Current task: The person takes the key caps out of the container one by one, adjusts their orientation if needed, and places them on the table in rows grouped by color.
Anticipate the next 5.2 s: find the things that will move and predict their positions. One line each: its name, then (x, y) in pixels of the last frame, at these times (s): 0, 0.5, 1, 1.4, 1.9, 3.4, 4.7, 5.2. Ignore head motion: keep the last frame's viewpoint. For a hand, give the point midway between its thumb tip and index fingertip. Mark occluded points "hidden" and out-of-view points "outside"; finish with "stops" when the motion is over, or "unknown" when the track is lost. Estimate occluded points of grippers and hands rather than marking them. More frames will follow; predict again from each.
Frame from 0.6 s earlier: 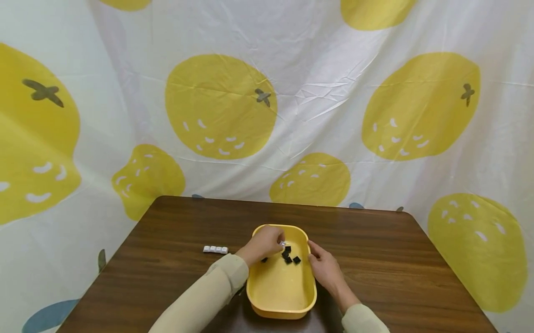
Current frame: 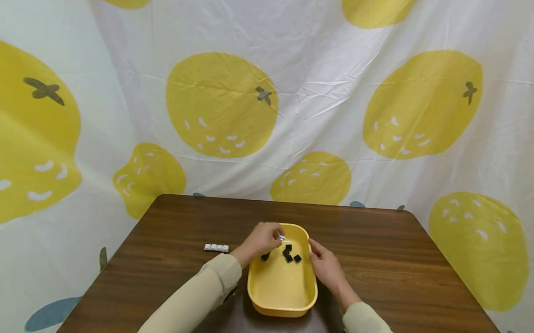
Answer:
white key cap: (282, 238) (279, 235) (271, 232) (251, 226) (208, 229) (202, 247) stops
left hand: (284, 236) (284, 231) (275, 229) (257, 224) (216, 226) (211, 242) (277, 228) (280, 229)

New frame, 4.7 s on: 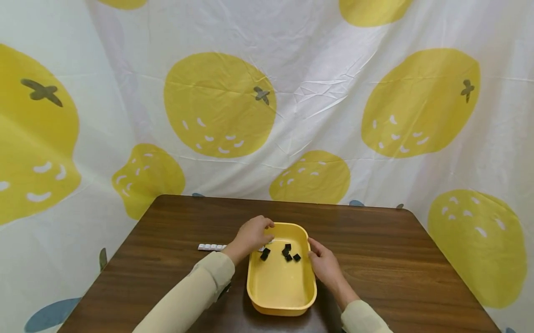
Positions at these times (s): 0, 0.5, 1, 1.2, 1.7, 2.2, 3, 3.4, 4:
white key cap: (270, 241) (270, 241) (270, 241) (270, 241) (270, 241) (272, 234) (272, 230) (271, 224) (259, 225)
left hand: (277, 228) (279, 229) (273, 234) (273, 237) (272, 239) (276, 230) (277, 226) (276, 223) (265, 222)

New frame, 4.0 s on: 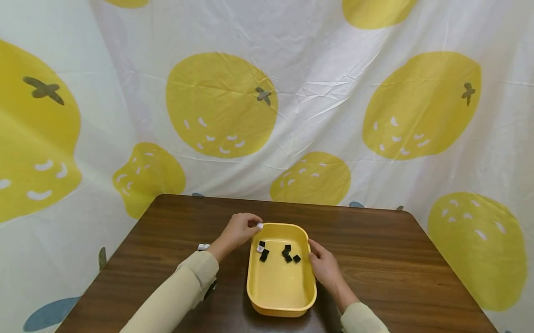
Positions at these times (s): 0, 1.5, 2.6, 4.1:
white key cap: (259, 226) (194, 245) stops
left hand: (266, 222) (202, 241) (215, 223) (263, 244)

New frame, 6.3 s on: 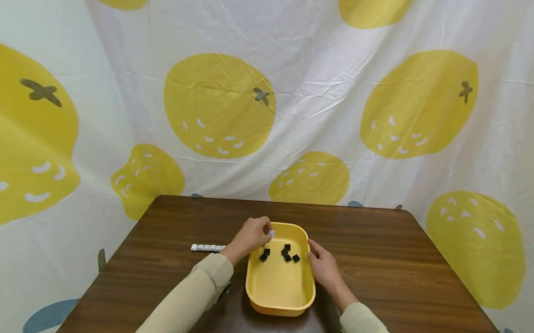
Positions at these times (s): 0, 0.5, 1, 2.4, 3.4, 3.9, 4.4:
white key cap: (271, 233) (272, 231) (267, 231) (184, 239) (189, 247) stops
left hand: (275, 230) (276, 228) (272, 226) (193, 237) (197, 243) (197, 241) (214, 225)

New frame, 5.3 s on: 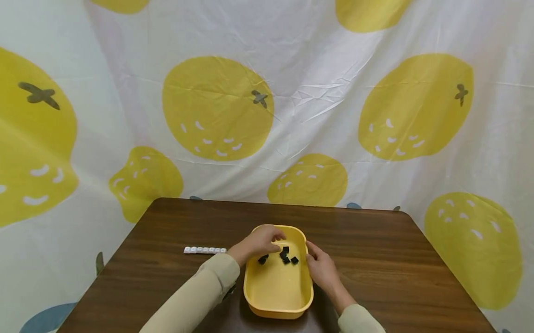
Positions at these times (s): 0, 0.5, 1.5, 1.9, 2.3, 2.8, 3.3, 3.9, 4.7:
black key cap: (283, 255) (284, 253) (283, 246) (267, 233) (238, 232) (221, 254) (218, 268) stops
left hand: (285, 239) (285, 249) (286, 243) (271, 231) (245, 231) (228, 250) (225, 264) (226, 265) (231, 251)

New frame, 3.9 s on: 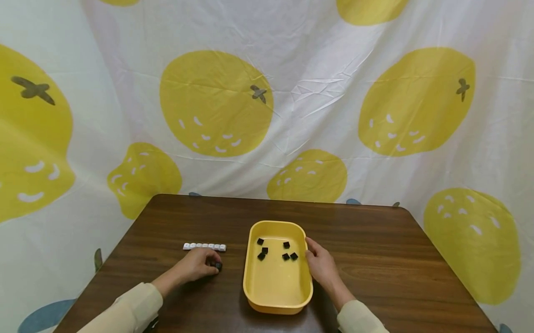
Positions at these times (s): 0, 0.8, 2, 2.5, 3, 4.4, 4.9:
black key cap: (285, 256) (285, 256) (285, 256) (286, 255) (284, 248) (263, 228) (238, 225)
left hand: (225, 262) (230, 247) (288, 248) (289, 251) (286, 246) (269, 226) (246, 222)

